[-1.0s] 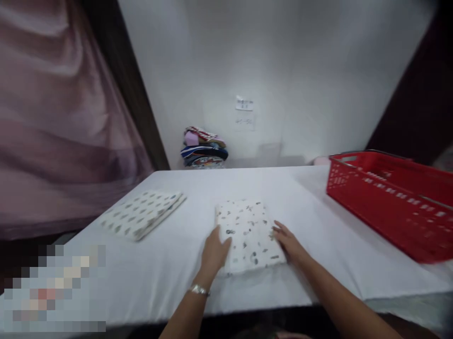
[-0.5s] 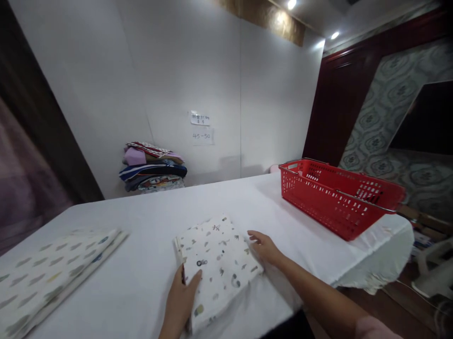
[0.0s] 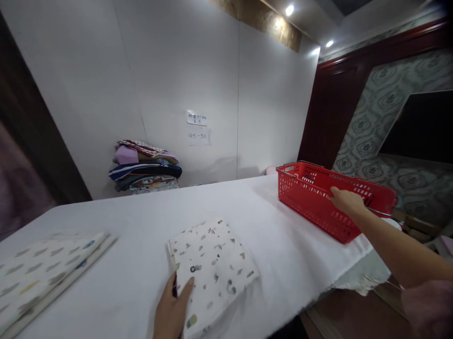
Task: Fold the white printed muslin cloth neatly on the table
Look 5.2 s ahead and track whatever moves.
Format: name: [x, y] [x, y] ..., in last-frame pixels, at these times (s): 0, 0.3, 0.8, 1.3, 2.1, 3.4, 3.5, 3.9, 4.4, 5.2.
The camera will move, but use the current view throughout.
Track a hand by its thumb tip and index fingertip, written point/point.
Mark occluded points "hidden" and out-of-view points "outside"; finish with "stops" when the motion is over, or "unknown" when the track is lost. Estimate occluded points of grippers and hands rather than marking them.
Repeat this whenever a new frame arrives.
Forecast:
white printed muslin cloth: [213, 273] [213, 273] [219, 268] [218, 266] [214, 271] [219, 267] [218, 268] [217, 268] [224, 265] [224, 274]
red plastic basket: [329, 200] [335, 197] [315, 194] [300, 191] stops

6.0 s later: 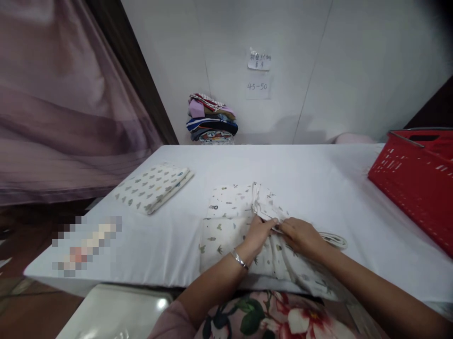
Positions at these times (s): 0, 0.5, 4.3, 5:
right hand: [284, 233]/[281, 235] [273, 217]/[271, 216] unknown

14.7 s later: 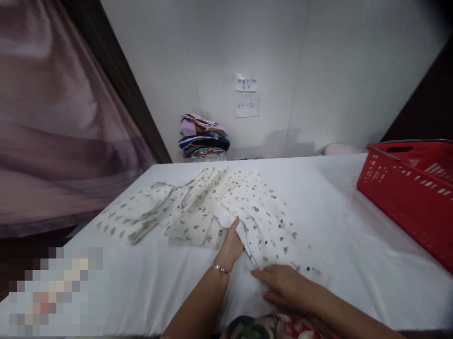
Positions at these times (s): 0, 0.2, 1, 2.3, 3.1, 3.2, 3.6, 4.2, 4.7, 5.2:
white printed muslin cloth: [244, 212] [239, 209] [229, 204] [222, 205] [219, 206] [219, 206] [219, 206] [219, 207] [221, 205] [226, 210]
left hand: [242, 217]/[249, 216] [233, 220]/[234, 216] [218, 215]/[216, 212] [216, 214]/[215, 213] [210, 214]/[217, 216] [210, 213]/[216, 216] [209, 213]/[216, 221] [210, 214]/[215, 220] [225, 224]/[227, 216] [230, 227]/[230, 214]
right hand: [267, 301]/[247, 278] [267, 272]/[257, 270] [233, 206]/[231, 205] [227, 208]/[228, 210] [216, 221]/[208, 217] [216, 221]/[208, 217] [216, 220]/[207, 219] [215, 221]/[211, 218] [221, 218]/[223, 215] [240, 222]/[236, 225]

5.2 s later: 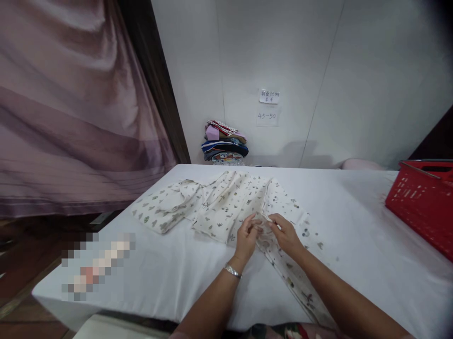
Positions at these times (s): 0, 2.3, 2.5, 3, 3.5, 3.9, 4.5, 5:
white printed muslin cloth: [255, 209] [312, 233] [304, 238] [299, 246] [301, 249] [308, 245] [298, 257] [306, 257]
left hand: [257, 226]/[256, 214] [280, 203]/[273, 212] [272, 208]/[262, 218] [268, 213]/[257, 223] [273, 221]/[264, 231] [279, 218]/[266, 229] [269, 237]/[259, 246] [307, 236]/[307, 233]
right hand: [270, 222]/[265, 224] outside outside outside outside outside [434, 217]/[438, 228] [452, 225]/[448, 231]

